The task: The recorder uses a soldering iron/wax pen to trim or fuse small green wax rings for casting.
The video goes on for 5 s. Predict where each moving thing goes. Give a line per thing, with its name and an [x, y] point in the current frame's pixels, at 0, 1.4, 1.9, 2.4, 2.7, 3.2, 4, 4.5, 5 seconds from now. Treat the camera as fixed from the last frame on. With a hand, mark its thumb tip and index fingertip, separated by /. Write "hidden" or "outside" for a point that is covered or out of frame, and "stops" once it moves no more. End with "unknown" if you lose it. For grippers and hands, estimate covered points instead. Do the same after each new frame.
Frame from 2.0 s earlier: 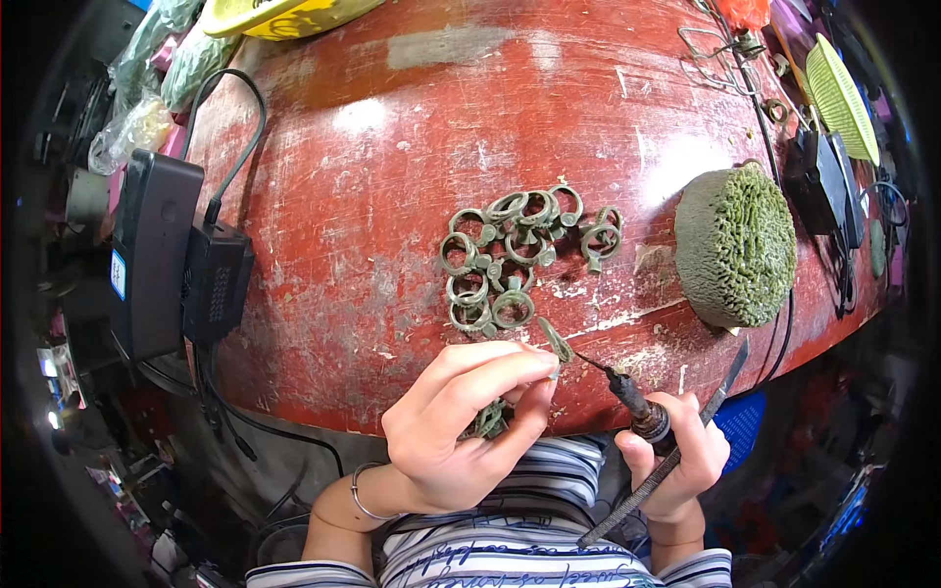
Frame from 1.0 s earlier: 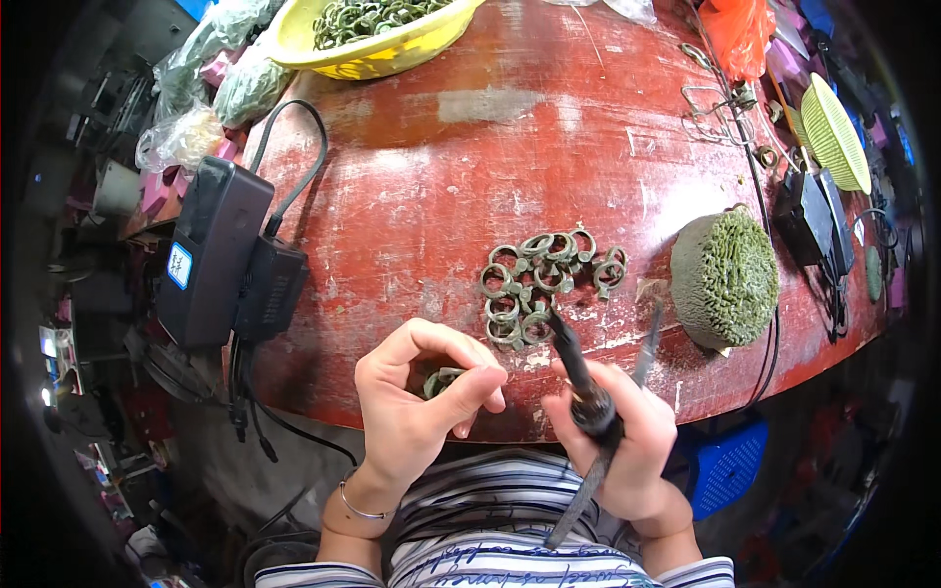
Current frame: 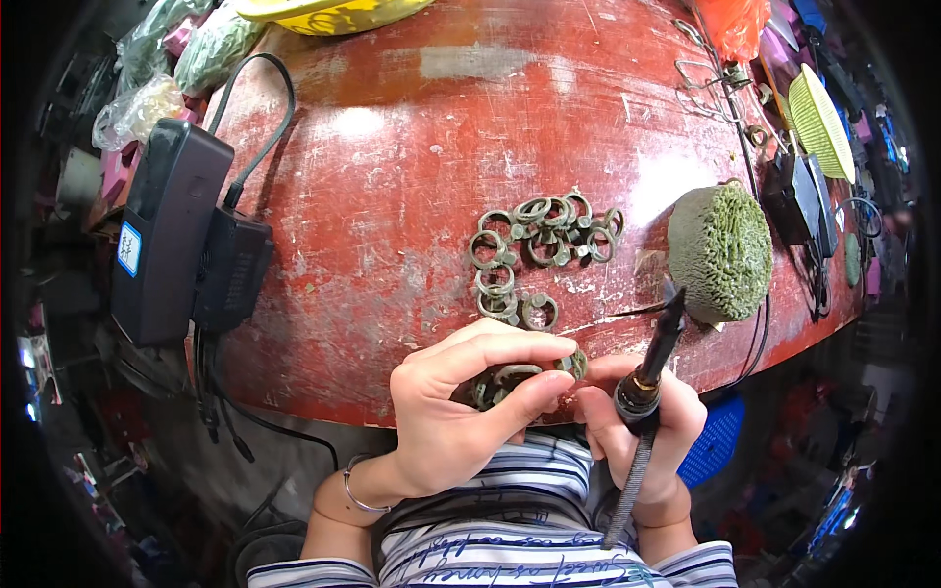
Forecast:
black soldering iron: [650, 367] [652, 399] [629, 393] [626, 391] [656, 393] [636, 372] [633, 397] [621, 393] [634, 387]
long flat metal scraper blade: [647, 434] [670, 440] [660, 439] [660, 437] [670, 438] [656, 432] stops
handful of green wax rings: [503, 385] [485, 384] [495, 380] [491, 389] [488, 395] [501, 359] [483, 383] [502, 397] [484, 392]
green wax ring: [573, 363] [562, 341] [560, 332] [563, 334] [560, 360] hidden hidden hidden hidden
green wax ring: [538, 310] [538, 310] [538, 310] [538, 310] [538, 310] [540, 314] [554, 331] stops
left hand: [550, 377]/[554, 345] [538, 367]/[538, 331] [545, 380]/[567, 354] [549, 385]/[569, 351] [546, 385]/[544, 344] [548, 330]/[544, 294] [537, 359]/[526, 331] [537, 373]/[549, 336] [532, 369]/[533, 335]
right hand: [569, 402]/[590, 366] [597, 435]/[633, 405] [589, 426]/[632, 396] [586, 426]/[631, 392] [608, 426]/[635, 397] [590, 413]/[613, 384] [592, 427]/[624, 397] [585, 423]/[624, 394] [588, 421]/[626, 388]

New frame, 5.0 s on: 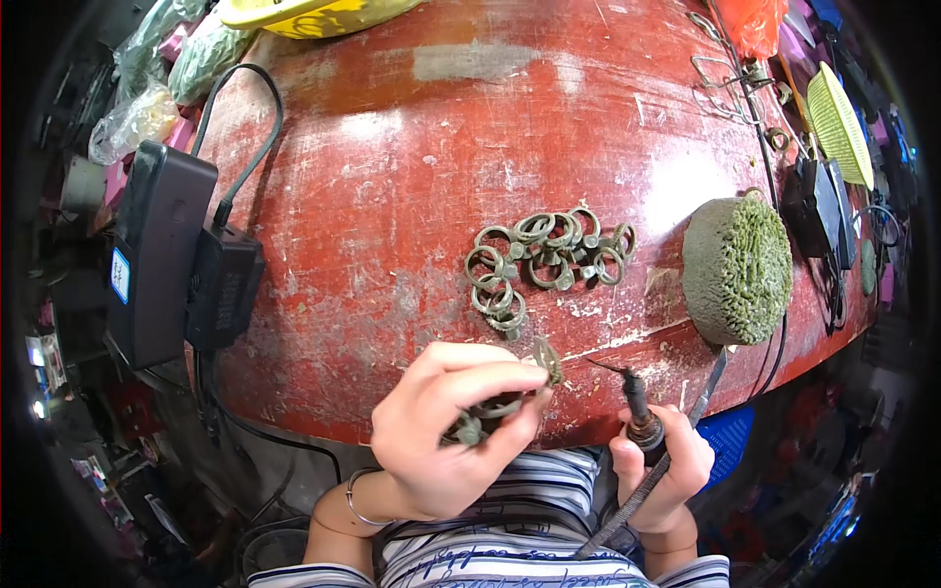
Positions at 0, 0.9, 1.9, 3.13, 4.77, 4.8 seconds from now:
black soldering iron: [640, 410] [655, 397] [633, 415] [631, 419] [617, 412] [616, 412]
handful of green wax rings: [479, 420] [485, 337] [492, 402] hidden [514, 442] [513, 443]
green wax ring: [506, 312] [497, 289] [569, 364] hidden [561, 364] [560, 364]
left hand: [532, 395]/[532, 365] [516, 317]/[494, 300] [553, 385]/[551, 359] unknown
right hand: [590, 443]/[631, 411] [608, 435]/[636, 407] [599, 447]/[636, 421] [600, 449]/[636, 422] [583, 447]/[632, 415] [584, 446]/[632, 414]

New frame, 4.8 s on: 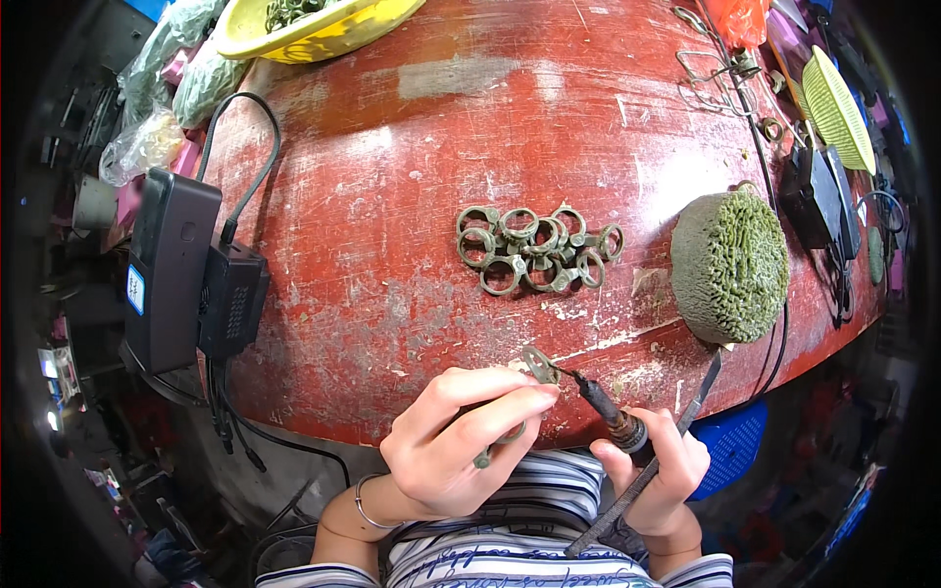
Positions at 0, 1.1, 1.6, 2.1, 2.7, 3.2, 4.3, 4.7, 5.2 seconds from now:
black soldering iron: [609, 412] hidden hidden hidden [637, 406] [624, 402] [632, 405] [641, 407] [611, 403]
handful of green wax rings: [496, 442] hidden hidden hidden [469, 397] [470, 403] [468, 403] [474, 421] [471, 428]
green wax ring: [501, 275] hidden hidden hidden [541, 350] [535, 360] [535, 363] [537, 346] [525, 346]
left hand: [529, 410]/[543, 385] [545, 224]/[537, 217] [565, 220]/[553, 207] [585, 291]/[572, 288] [525, 376]/[512, 347] [523, 382]/[509, 350] [521, 386]/[507, 350] [521, 388]/[526, 365] [514, 394]/[520, 377]
right hand: [577, 447]/[625, 414] [644, 371]/[623, 366] [497, 346]/[484, 332] [586, 315]/[577, 293] [593, 442]/[629, 414] [587, 442]/[630, 416] [592, 445]/[632, 416] [594, 444]/[631, 415] [575, 438]/[621, 411]

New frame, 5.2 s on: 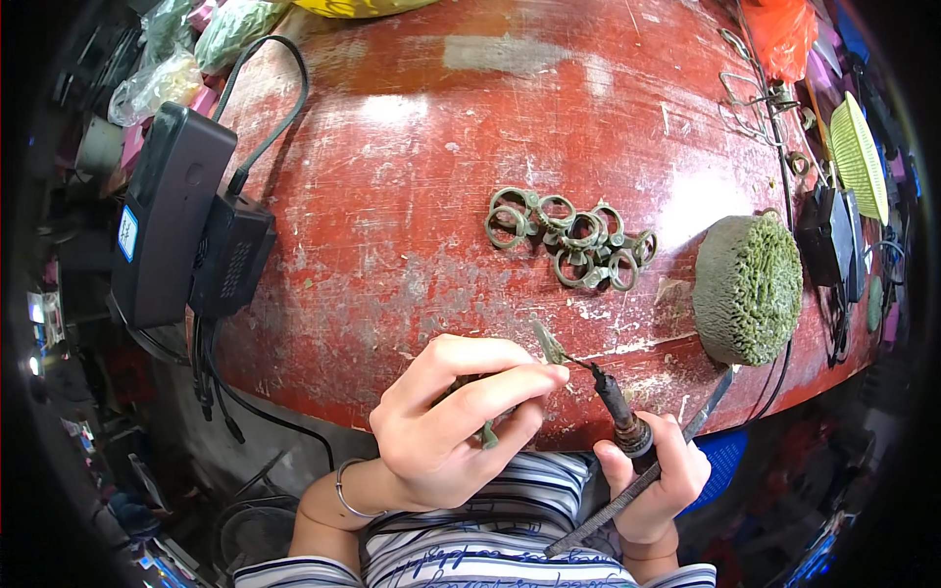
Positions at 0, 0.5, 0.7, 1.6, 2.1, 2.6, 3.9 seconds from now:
black soldering iron: [619, 412] [616, 411] [633, 413] [663, 430] [664, 433] [632, 426] [637, 427]
handful of green wax rings: [484, 423] [492, 435] [491, 434] [561, 323] [495, 376] [487, 397] [489, 399]
green wax ring: [572, 268] [572, 268] [572, 268] [594, 281] [582, 358] [570, 370] [573, 369]
left hand: [530, 392]/[545, 376] [532, 402]/[555, 374] [527, 399]/[557, 379] [584, 302]/[599, 270] [565, 382]/[562, 342] [560, 400]/[545, 362] [563, 400]/[550, 363]
right hand: [579, 443]/[627, 421] [577, 443]/[628, 418] [584, 444]/[630, 417] [609, 455]/[632, 422] [608, 456]/[634, 421] [588, 460]/[637, 431] [592, 456]/[638, 432]

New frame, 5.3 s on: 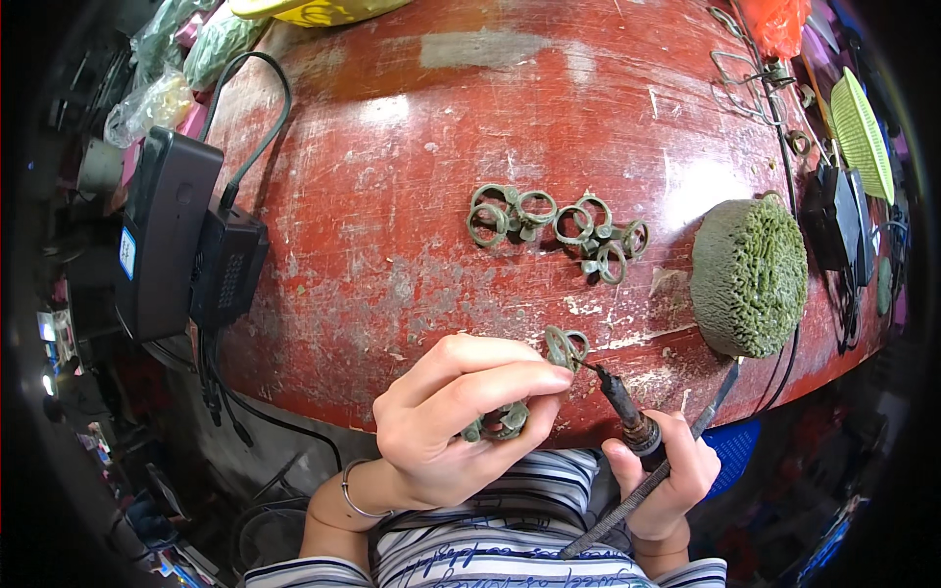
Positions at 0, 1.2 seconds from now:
black soldering iron: [625, 412] [657, 412]
handful of green wax rings: [496, 422] [483, 399]
left hand: [540, 391]/[554, 376] [548, 379]/[560, 355]
right hand: [587, 445]/[637, 420] [606, 443]/[641, 417]

